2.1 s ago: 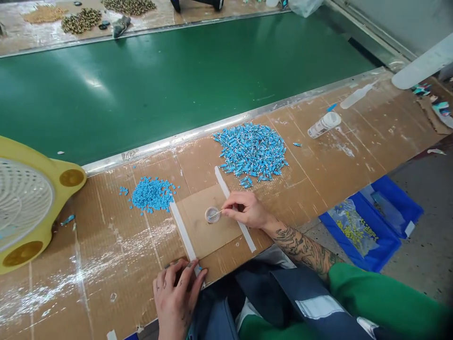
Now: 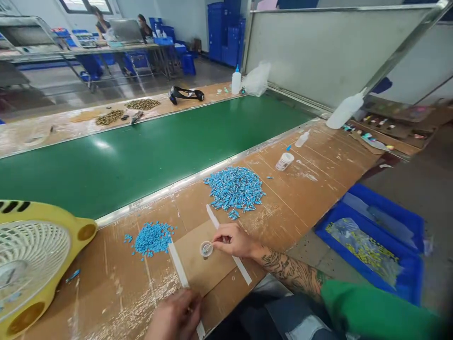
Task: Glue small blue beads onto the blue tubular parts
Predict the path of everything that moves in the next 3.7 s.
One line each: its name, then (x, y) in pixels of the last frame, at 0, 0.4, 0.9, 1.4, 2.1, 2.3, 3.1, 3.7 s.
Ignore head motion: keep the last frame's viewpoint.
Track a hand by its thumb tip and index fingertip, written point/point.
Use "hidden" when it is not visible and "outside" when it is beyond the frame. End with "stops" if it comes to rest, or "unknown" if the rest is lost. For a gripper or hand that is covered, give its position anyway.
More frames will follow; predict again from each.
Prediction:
thin wooden glue stick: (210, 246) (204, 251) (189, 251) (184, 252) hidden hidden hidden hidden
small blue bead: hidden (179, 267) (184, 261) (184, 260) (184, 263) (182, 261) stops
left hand: (195, 304)/(197, 310) (180, 266)/(181, 270) (183, 261)/(185, 264) (183, 262)/(186, 262) (183, 262)/(184, 266) (182, 260)/(183, 265) (183, 261)/(184, 261) (180, 260)/(183, 259)
right hand: (212, 246)/(214, 245) (205, 253)/(207, 253) (197, 248)/(199, 252) (191, 250)/(192, 254) (208, 218)/(208, 218) (211, 204)/(214, 205) (179, 255)/(179, 255) (180, 256)/(176, 255)

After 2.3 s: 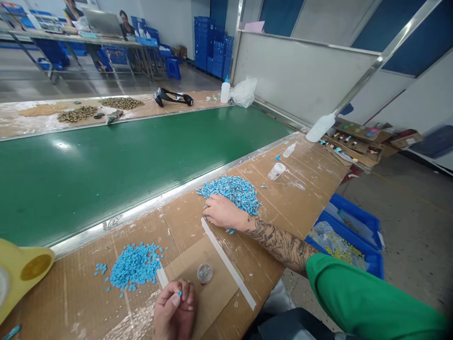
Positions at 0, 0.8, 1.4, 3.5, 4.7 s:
small blue bead: (179, 294) (180, 292) (178, 290) outside hidden
blue tubular part: hidden (179, 286) (178, 286) outside hidden
left hand: (180, 294)/(179, 297) (180, 294)/(181, 292) (177, 293)/(180, 290) outside (116, 293)/(114, 307)
right hand: (207, 217)/(210, 217) (178, 289)/(177, 289) (179, 289)/(173, 288) (205, 262)/(203, 257) (205, 262)/(204, 262)

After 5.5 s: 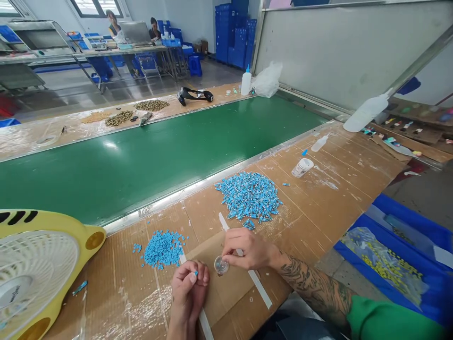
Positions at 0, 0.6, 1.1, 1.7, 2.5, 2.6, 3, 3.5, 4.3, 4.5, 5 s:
thin wooden glue stick: (222, 263) (202, 265) (222, 261) hidden hidden hidden hidden hidden hidden hidden hidden
blue tubular part: hidden hidden hidden hidden (201, 255) (198, 266) (195, 269) (195, 270) (203, 278) (201, 279) (201, 268)
right hand: (223, 260)/(225, 261) (210, 261)/(210, 267) (218, 260)/(221, 260) (227, 217)/(230, 219) (202, 258)/(203, 250) (200, 265)/(199, 258) (196, 271)/(196, 264) (198, 271)/(192, 271) (209, 288)/(208, 290) (210, 287)/(204, 291) (208, 270)/(200, 276)

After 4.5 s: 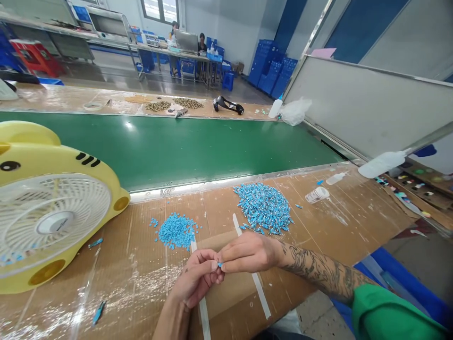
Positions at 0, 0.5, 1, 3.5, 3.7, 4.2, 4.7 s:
small blue bead: (219, 265) (219, 255) (218, 257) hidden hidden hidden hidden
blue tubular part: (220, 264) (222, 254) (221, 254) hidden hidden hidden hidden
left hand: (220, 264)/(219, 262) (216, 253)/(217, 253) (216, 266)/(214, 250) (134, 282)/(134, 279) (151, 247)/(150, 246) (160, 244)/(157, 246) (214, 250)/(210, 246)
right hand: (231, 272)/(223, 275) (231, 257)/(223, 260) (226, 256)/(224, 252) (229, 267)/(229, 264) (227, 270)/(227, 267) (227, 267)/(228, 263) (227, 267)/(230, 262)

